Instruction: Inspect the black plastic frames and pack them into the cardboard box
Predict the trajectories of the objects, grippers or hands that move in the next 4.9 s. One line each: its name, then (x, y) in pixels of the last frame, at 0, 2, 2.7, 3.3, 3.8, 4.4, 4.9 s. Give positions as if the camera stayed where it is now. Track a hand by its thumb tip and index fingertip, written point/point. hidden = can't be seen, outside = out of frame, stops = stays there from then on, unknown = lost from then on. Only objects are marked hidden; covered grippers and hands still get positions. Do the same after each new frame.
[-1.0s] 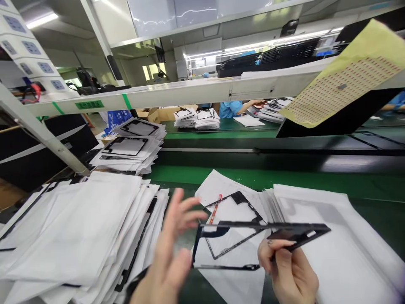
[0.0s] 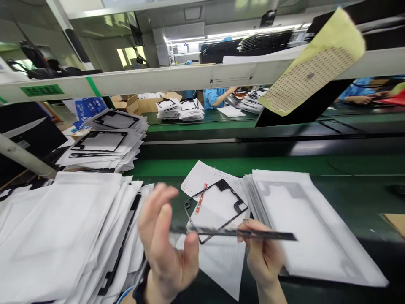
black plastic frame: (231, 233) (186, 233) (211, 201) (236, 213) (235, 212) (236, 214) (182, 213)
left hand: (192, 217)/(185, 197) (123, 208)/(132, 210) (174, 192)/(171, 193) (169, 208)/(170, 204) (169, 209)/(170, 204) (170, 210)/(171, 207) (175, 229)/(179, 218)
right hand: (249, 229)/(239, 224) (292, 293)/(246, 266) (289, 229)/(264, 202) (362, 290)/(279, 209) unknown

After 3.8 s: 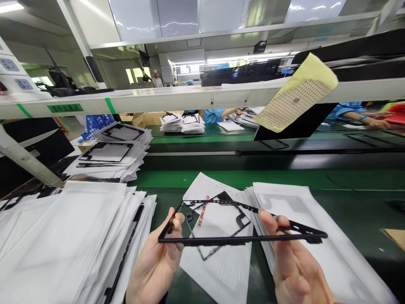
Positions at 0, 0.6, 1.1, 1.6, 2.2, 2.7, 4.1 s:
black plastic frame: (234, 222) (235, 222) (186, 220) (195, 230) (203, 192) (205, 199) (69, 246)
left hand: (172, 218)/(174, 213) (173, 220)/(175, 215) (183, 229)/(184, 223) (164, 219)/(169, 223) (179, 204)/(182, 210) (168, 208)/(178, 190) (11, 247)/(21, 233)

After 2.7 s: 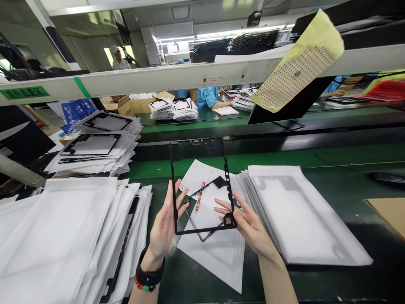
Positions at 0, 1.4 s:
black plastic frame: (202, 186) (57, 248)
left hand: (163, 199)/(173, 179) outside
right hand: (235, 208)/(229, 188) (134, 286)/(127, 260)

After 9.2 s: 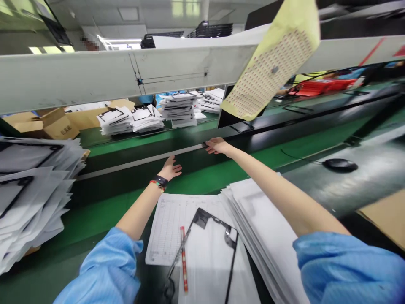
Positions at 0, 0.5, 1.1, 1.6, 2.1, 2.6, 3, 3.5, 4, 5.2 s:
black plastic frame: hidden (306, 258) outside outside outside outside hidden hidden hidden hidden
white foam sleeve: (269, 220) outside hidden hidden outside outside outside stops
left hand: (181, 156)/(181, 158) (238, 252)/(236, 246) unknown
right hand: (203, 145)/(204, 145) (269, 222)/(275, 223) outside outside outside/(177, 284) outside/(246, 283) outside outside outside unknown

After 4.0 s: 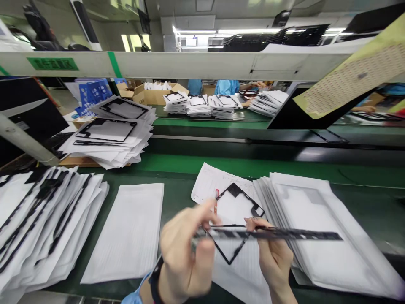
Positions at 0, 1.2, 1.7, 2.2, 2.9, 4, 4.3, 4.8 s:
black plastic frame: (266, 233) (236, 244) (209, 234) (232, 183) (265, 212) (189, 261) (223, 235) (224, 205)
left hand: (208, 233)/(207, 195) (152, 235)/(156, 220) (127, 197)/(146, 197) (193, 176)/(190, 167) (184, 191)/(186, 194) (273, 287)/(269, 277) (235, 243)/(237, 260) (197, 206)/(205, 200)
right hand: (259, 229)/(252, 222) (328, 279)/(318, 266) outside/(294, 282) (300, 193)/(295, 206) outside/(312, 208) (288, 218)/(243, 218) (279, 255)/(258, 244) (264, 237)/(249, 235)

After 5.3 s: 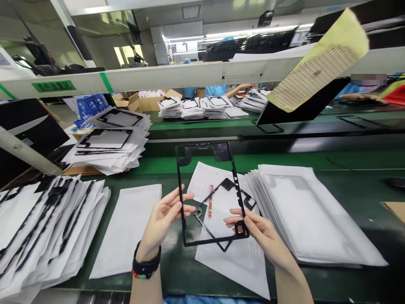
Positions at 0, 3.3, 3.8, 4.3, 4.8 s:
black plastic frame: (310, 214) (245, 195) (269, 209) (243, 227) (272, 239)
white foam sleeve: (311, 214) hidden hidden (138, 223) (138, 223)
right hand: (242, 216)/(229, 218) (272, 223)/(254, 208) (332, 231)/(301, 214) (283, 220)/(281, 213) (260, 219)/(257, 217)

